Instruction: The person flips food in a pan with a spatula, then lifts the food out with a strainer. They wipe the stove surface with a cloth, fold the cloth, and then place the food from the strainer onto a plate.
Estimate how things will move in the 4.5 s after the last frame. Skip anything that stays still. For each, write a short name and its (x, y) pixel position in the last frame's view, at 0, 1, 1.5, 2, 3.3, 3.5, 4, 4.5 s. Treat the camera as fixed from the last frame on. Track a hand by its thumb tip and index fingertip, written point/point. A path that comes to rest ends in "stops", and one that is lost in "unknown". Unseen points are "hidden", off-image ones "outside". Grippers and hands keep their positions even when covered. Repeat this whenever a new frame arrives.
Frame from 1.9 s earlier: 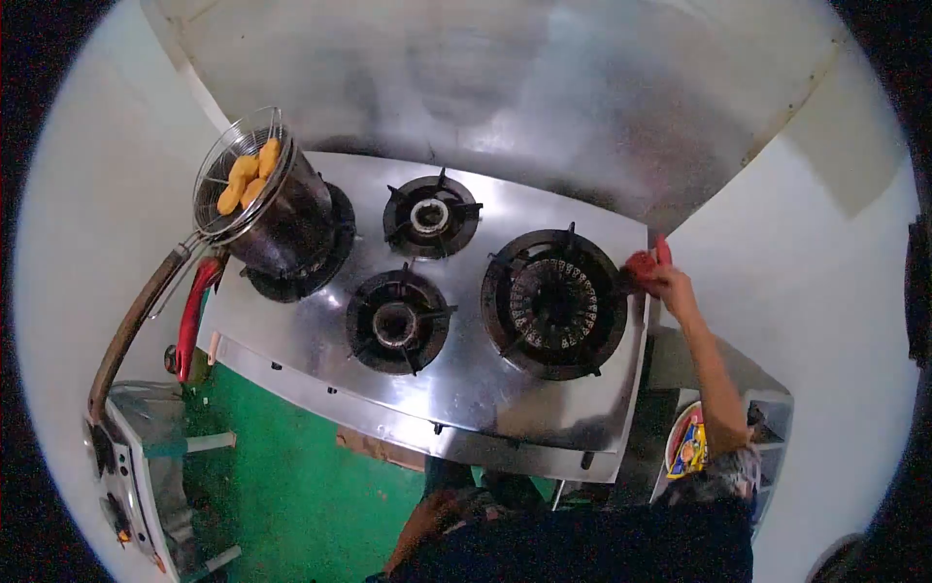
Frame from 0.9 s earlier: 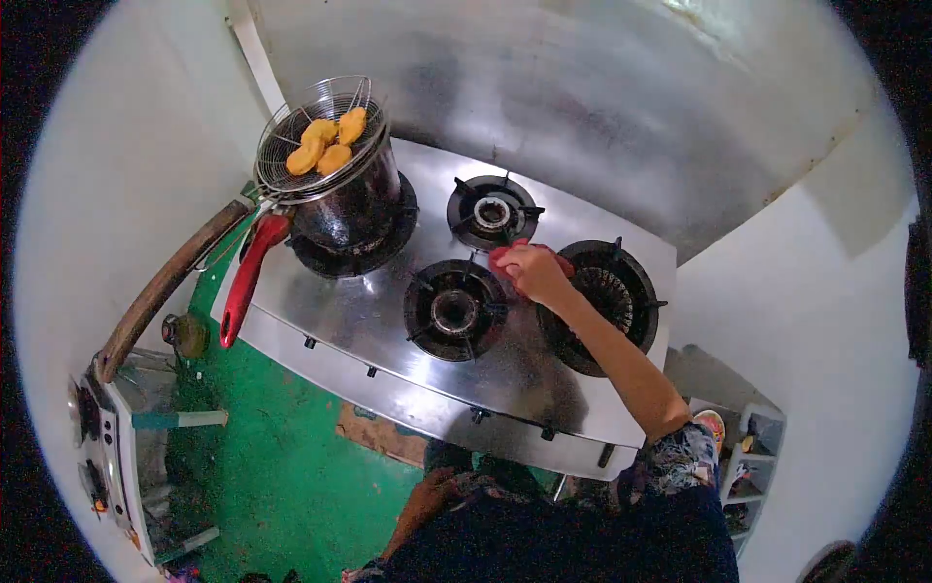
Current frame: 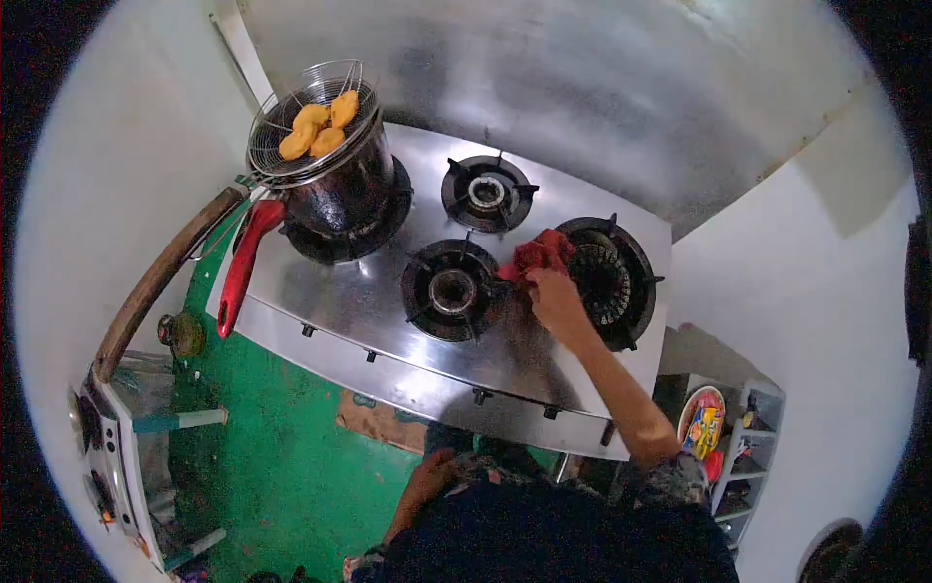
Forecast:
red cloth: (539, 257) (609, 398) (575, 394) (343, 321) (621, 407) (511, 381) (645, 381) (622, 394)
left hand: (455, 460)/(451, 450) (478, 470)/(474, 456) (450, 493)/(447, 481) (344, 471)/(345, 459) (379, 482)/(379, 470) (409, 480)/(411, 470) (441, 487)/(438, 475) (432, 490)/(431, 478)
right hand: (537, 284)/(531, 275) (578, 402)/(576, 377) (564, 409)/(552, 386) (341, 341)/(331, 315) (611, 397)/(621, 377) (482, 385)/(483, 358) (650, 388)/(657, 362) (614, 415)/(622, 394)

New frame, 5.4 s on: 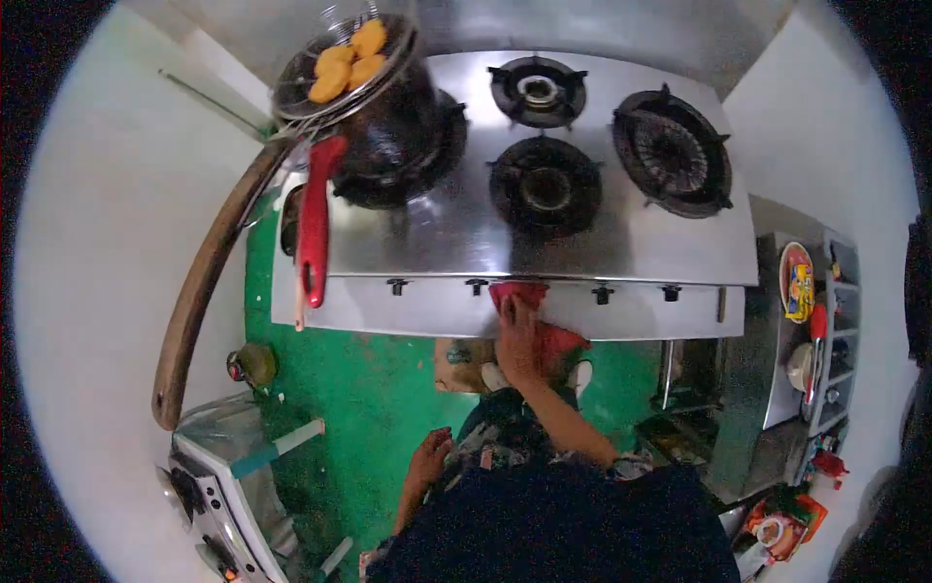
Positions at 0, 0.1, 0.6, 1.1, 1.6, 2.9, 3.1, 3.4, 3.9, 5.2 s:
red cloth: (533, 318) (495, 311) (400, 320) (535, 429) (734, 526) (760, 563) (760, 568) outside outside outside
left hand: (451, 439)/(447, 428) (440, 444)/(436, 433) (421, 468)/(419, 459) (516, 421)/(518, 389) (733, 522)/(745, 504) (792, 533)/(790, 529) (800, 524)/(804, 521) (812, 511)/(813, 515) outside (731, 579)/(735, 579)
right hand: (507, 324)/(509, 292) (466, 319)/(465, 288) (378, 337)/(357, 327) (546, 411)/(538, 394) (745, 538)/(744, 528) outside outside outside outside outside

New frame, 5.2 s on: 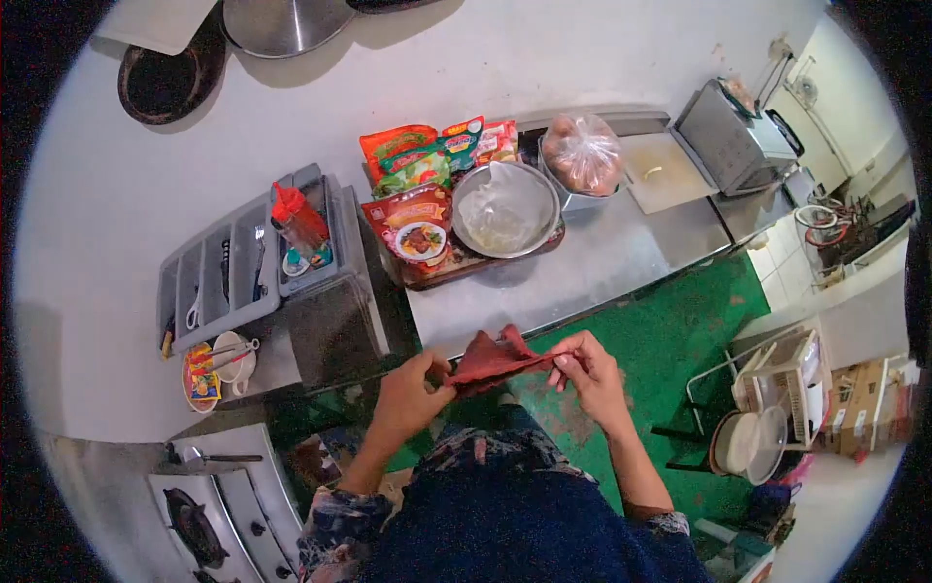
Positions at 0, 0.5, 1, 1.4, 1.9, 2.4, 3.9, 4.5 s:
red cloth: (495, 361) (486, 288) (474, 337) (464, 318) (456, 299) (453, 308) hidden hidden
left hand: (438, 385)/(442, 366) (429, 294)/(433, 285) (459, 386)/(457, 377) (438, 325)/(423, 309) (450, 325)/(427, 301) (448, 441)/(432, 427) outside outside
right hand: (559, 354)/(553, 351) (531, 259)/(523, 256) (521, 355)/(517, 355) (484, 302)/(481, 280) (463, 325)/(454, 296) (466, 328)/(461, 297) unknown

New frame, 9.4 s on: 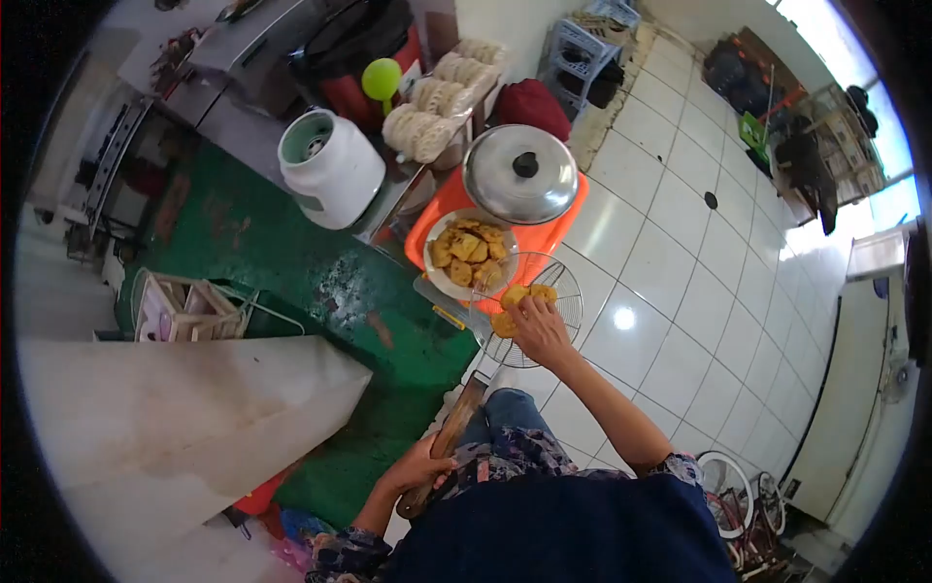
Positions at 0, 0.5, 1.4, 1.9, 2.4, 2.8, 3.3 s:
wire strainer with wooden handle: (526, 309) (434, 340) (389, 320) (405, 324) (395, 331) (378, 332) (385, 330)
golden fried nugget: (524, 315) (450, 330) (470, 259) stops
golden fried nugget: (543, 294) (483, 298) (392, 302) (407, 304) (441, 273) stops
golden fried nugget: (505, 325) (446, 356) (405, 329) (421, 334) (410, 340) (394, 339) (395, 337)
golden fried nugget: (514, 297) (425, 334) (378, 322) (395, 324) (384, 331) (368, 332) (375, 330)
left hand: (459, 460)/(457, 441) (418, 485)/(414, 474) (434, 460)/(427, 454) (447, 469)/(437, 462) (443, 468)/(435, 461) (431, 466)/(424, 460) (433, 466)/(425, 459)
right hand: (520, 321)/(514, 305) (456, 349)/(456, 318) (471, 265)/(458, 247) (415, 311)/(402, 305) (449, 274)/(434, 260) (453, 277)/(437, 264) (402, 335)/(394, 321)

